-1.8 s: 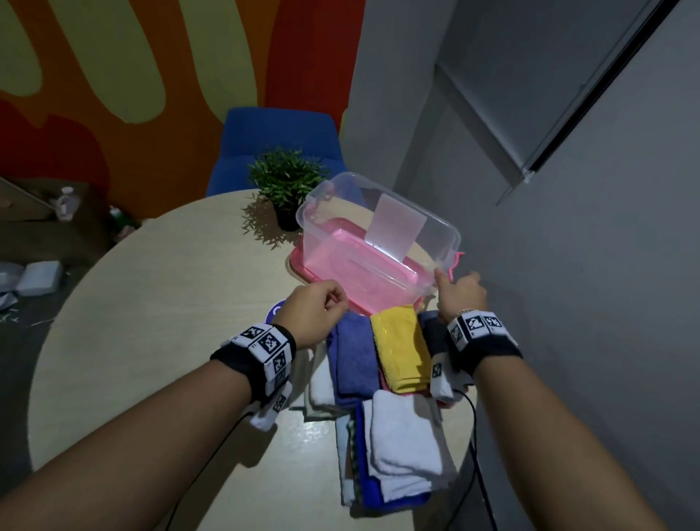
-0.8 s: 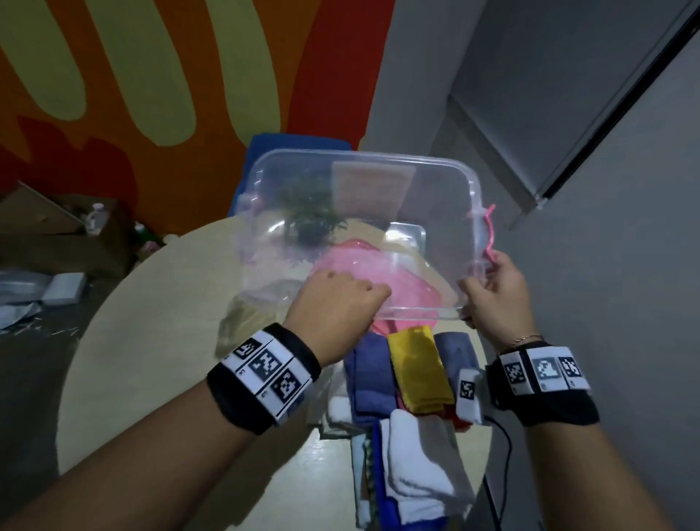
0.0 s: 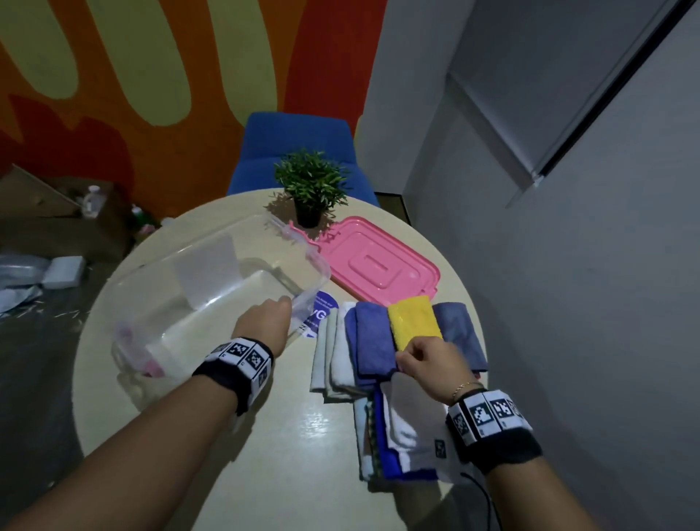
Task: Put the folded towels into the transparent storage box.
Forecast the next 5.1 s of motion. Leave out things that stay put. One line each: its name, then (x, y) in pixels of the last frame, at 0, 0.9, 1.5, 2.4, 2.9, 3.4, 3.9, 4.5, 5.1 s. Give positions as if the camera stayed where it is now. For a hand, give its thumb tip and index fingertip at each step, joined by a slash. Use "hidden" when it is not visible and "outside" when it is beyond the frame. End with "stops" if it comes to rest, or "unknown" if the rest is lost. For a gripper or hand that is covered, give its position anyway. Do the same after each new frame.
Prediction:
transparent storage box: (217, 301) (213, 302) (213, 302) (213, 302) (246, 322) (264, 349) (266, 335) stops
purple and white towel stack: (361, 345) (365, 344) (356, 346) (355, 294) (225, 231) (275, 279) (296, 310) stops
left hand: (275, 323)/(281, 308) (362, 330)/(338, 346) (358, 341)/(334, 338) (359, 293)/(355, 278) (232, 228)/(219, 211) (279, 275)/(266, 279) (298, 298)/(281, 308) (322, 248)/(321, 251) (425, 340)/(422, 341)
right hand: (399, 353)/(409, 368) (381, 368)/(376, 365) (397, 350)/(385, 340) (373, 279)/(380, 267) (269, 290)/(297, 294) (318, 311)/(325, 307) (318, 313)/(323, 303) (344, 303)/(338, 311) (448, 336)/(467, 339)

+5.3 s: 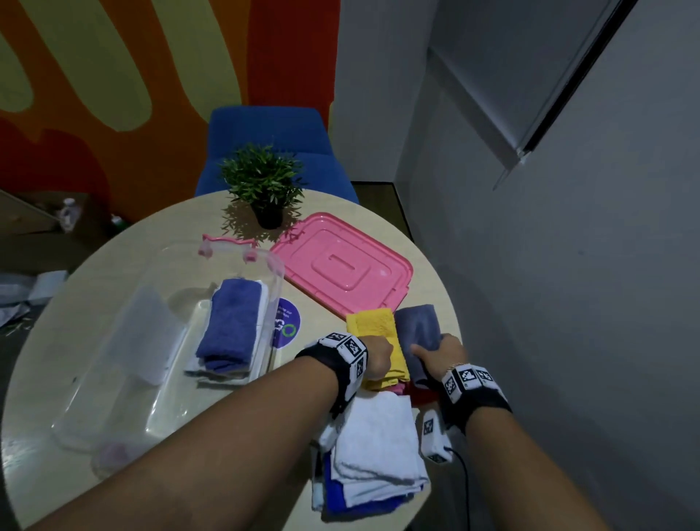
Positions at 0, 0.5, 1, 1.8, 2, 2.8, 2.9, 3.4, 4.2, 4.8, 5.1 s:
gray and orange towel stack: (419, 342) (434, 342) (453, 327) (228, 267) (185, 276) (203, 282) (197, 284) (198, 288) (182, 322) stops
red-orange folded towel: (423, 396) (423, 396) (423, 396) (423, 396) (423, 396) (423, 396) (423, 396) (423, 396) (423, 396) (416, 348) (418, 344)
left hand: (377, 359)/(378, 358) (362, 359)/(376, 348) (367, 342)/(384, 338) (236, 245)/(239, 249) (182, 269)/(148, 257) (198, 311)/(200, 297) (199, 315)/(205, 295) (192, 334)/(218, 301) (332, 321)/(343, 314) (372, 384)/(389, 360) (395, 377)/(394, 355)
right hand: (410, 349)/(430, 349) (427, 342)/(430, 344) (444, 323)/(444, 316) (229, 269)/(247, 247) (241, 326)/(252, 279) (252, 348)/(251, 305) (250, 347)/(249, 307) (249, 344)/(244, 308) (392, 306)/(383, 304) (401, 363)/(429, 361) (407, 366)/(422, 365)

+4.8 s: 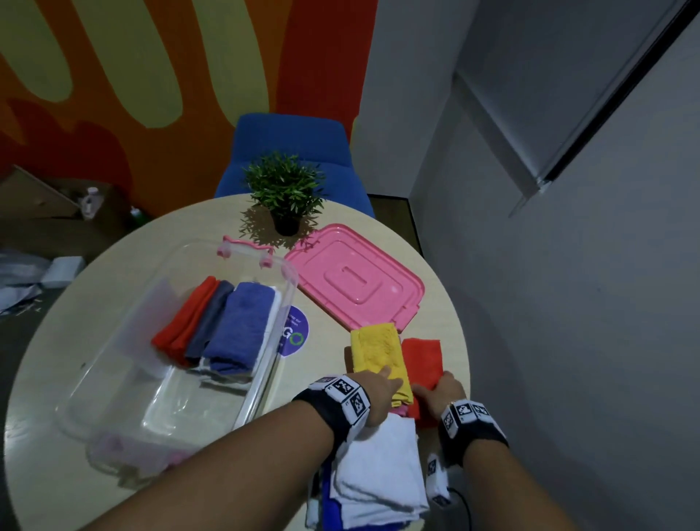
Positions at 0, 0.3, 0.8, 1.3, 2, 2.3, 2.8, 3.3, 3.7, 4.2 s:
red-orange folded towel: (423, 370) (427, 366) (365, 277) (196, 297) (199, 288) (197, 285) (198, 287) (175, 298) stops
yellow-topped towel stack: (381, 360) (381, 360) (381, 360) (381, 360) (381, 360) (351, 352) (379, 354) (310, 283) (241, 291) (254, 305)
left hand: (376, 403)/(395, 379) (402, 399)/(401, 375) (372, 274)/(366, 274) (182, 296)/(183, 294) (233, 309)/(223, 280) (238, 313)/(224, 281) (238, 318)/(223, 283) (203, 265)/(214, 272) (247, 284)/(250, 291) (273, 314)/(272, 283)
right hand: (406, 383)/(435, 384) (413, 387)/(428, 388) (363, 291)/(364, 275) (254, 352)/(269, 301) (251, 347)/(268, 300) (355, 332)/(389, 305) (378, 352)/(396, 352) (322, 280)/(329, 274) (263, 283)/(280, 273) (351, 312)/(349, 306)

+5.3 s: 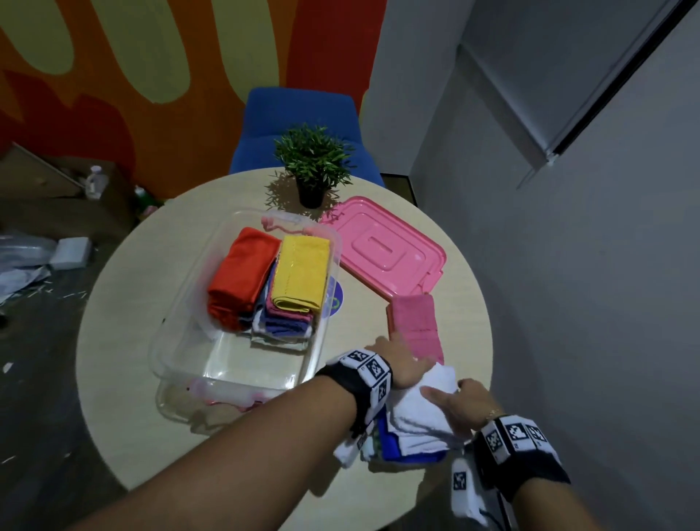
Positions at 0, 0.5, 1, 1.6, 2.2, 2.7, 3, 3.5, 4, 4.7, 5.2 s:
transparent storage box: (252, 309) (252, 309) (252, 309) (252, 309) (252, 309) (261, 305) (271, 316) stops
white and blue towel stack: (417, 414) (413, 412) (430, 375) (231, 308) (258, 338) (265, 344) (281, 352) (283, 362) stops
pink and salmon towel stack: (416, 326) (416, 326) (416, 326) (416, 326) (416, 326) (416, 326) (416, 326) (416, 326) (416, 326) (399, 338) (315, 263)
left hand: (430, 358)/(392, 341) (410, 384)/(374, 388) (432, 356)/(409, 351) (263, 293)/(271, 294) (260, 329)/(250, 330) (243, 344)/(236, 333) (278, 352)/(252, 359) (292, 360)/(300, 345) (327, 308)/(316, 309) (316, 262)/(313, 258) (329, 238)/(305, 199)
right hand: (421, 388)/(454, 391) (406, 384)/(424, 410) (436, 352)/(432, 363) (296, 287)/(304, 304) (323, 309)/(329, 301) (322, 311)/(328, 300) (336, 316)/(343, 289) (333, 310)/(338, 294) (373, 295)/(371, 296) (385, 353)/(403, 356) (322, 279)/(324, 262)

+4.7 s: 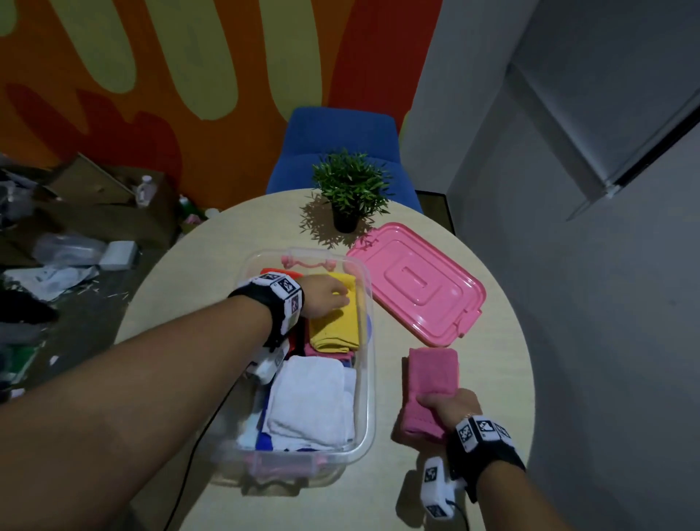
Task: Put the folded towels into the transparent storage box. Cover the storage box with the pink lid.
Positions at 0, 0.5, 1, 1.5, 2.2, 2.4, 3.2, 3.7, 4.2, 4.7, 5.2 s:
pink and salmon towel stack: (431, 390) (354, 329) (286, 410) (278, 375) (273, 389) (268, 391) (261, 406) (255, 404) (256, 406) (268, 391) (268, 391)
left hand: (347, 299)/(344, 292) (364, 292)/(340, 239) (283, 411)/(274, 377) (306, 384)/(297, 326) (281, 406)/(281, 329) (288, 401)/(282, 320) (273, 436)/(281, 358) unknown
right hand: (414, 401)/(433, 403) (354, 330)/(356, 308) (293, 404)/(297, 353) (311, 359)/(298, 316) (299, 394)/(312, 345) (306, 374)/(320, 338) (310, 412)/(292, 389) (300, 370)/(310, 368) (242, 390)/(266, 362) (279, 335)/(308, 358) (411, 328)/(418, 317)

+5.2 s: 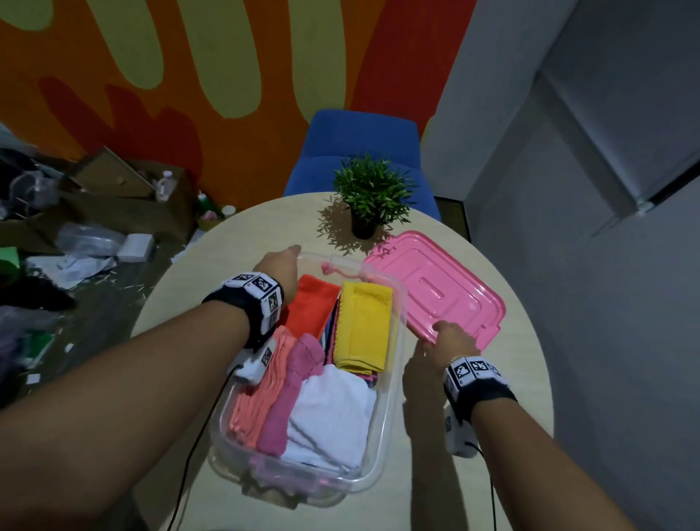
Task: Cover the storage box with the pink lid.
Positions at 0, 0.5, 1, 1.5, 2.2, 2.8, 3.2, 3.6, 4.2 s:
transparent storage box: (315, 372) (339, 367) (361, 367) (344, 420) (344, 420) (360, 436) (409, 425) (410, 395) (415, 397)
pink lid: (435, 289) (449, 304) (499, 266) (422, 251) (353, 350) (399, 331) (407, 326) (407, 310) (409, 309)
left hand: (287, 277)/(293, 249) (326, 332)/(315, 297) (338, 328)/(336, 299) (321, 179)/(315, 171) (260, 365)/(253, 398) (322, 315)/(300, 295) (331, 320)/(322, 330) (339, 277)/(318, 276) (341, 277)/(317, 288)
right hand: (428, 343)/(436, 332) (432, 359)/(438, 355) (547, 293)/(556, 296) (589, 210)/(581, 208) (430, 304)/(431, 296) (483, 338)/(502, 337) (485, 326)/(503, 323) (477, 329)/(497, 346) (491, 331)/(502, 352)

